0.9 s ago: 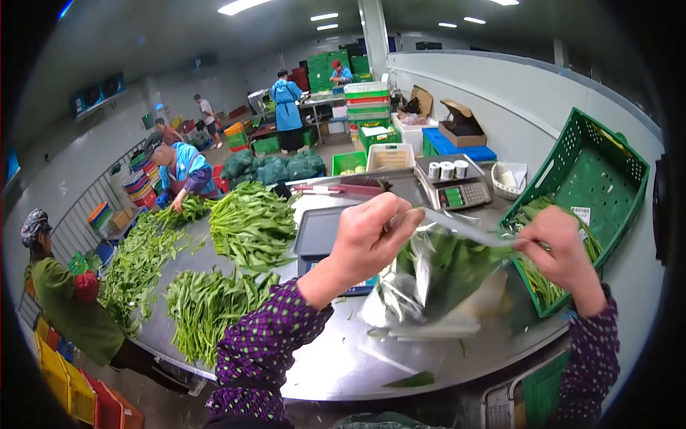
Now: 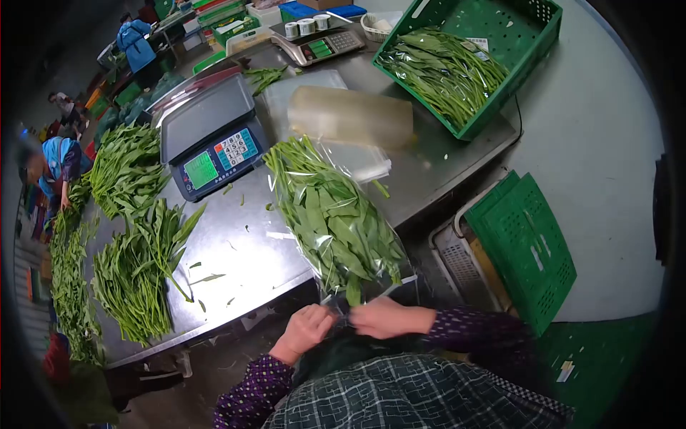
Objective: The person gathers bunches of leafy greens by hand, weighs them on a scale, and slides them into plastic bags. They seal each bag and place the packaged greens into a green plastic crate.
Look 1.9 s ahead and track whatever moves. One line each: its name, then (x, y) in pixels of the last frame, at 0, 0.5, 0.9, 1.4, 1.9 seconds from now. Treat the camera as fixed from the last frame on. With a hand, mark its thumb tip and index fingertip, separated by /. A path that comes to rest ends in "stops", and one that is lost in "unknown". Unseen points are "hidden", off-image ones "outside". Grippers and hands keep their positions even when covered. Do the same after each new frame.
clear plastic bag of leafy greens: (334, 220) (323, 222) (321, 227) (318, 224) (331, 223)
left hand: (328, 321)/(329, 317) (310, 319)/(327, 307) (291, 294)/(291, 297) (292, 303)/(291, 281) (282, 243)/(281, 226)
right hand: (372, 331)/(373, 324) (400, 277)/(388, 271) (381, 257)/(383, 262) (387, 264)/(368, 252) (359, 124)/(368, 125)

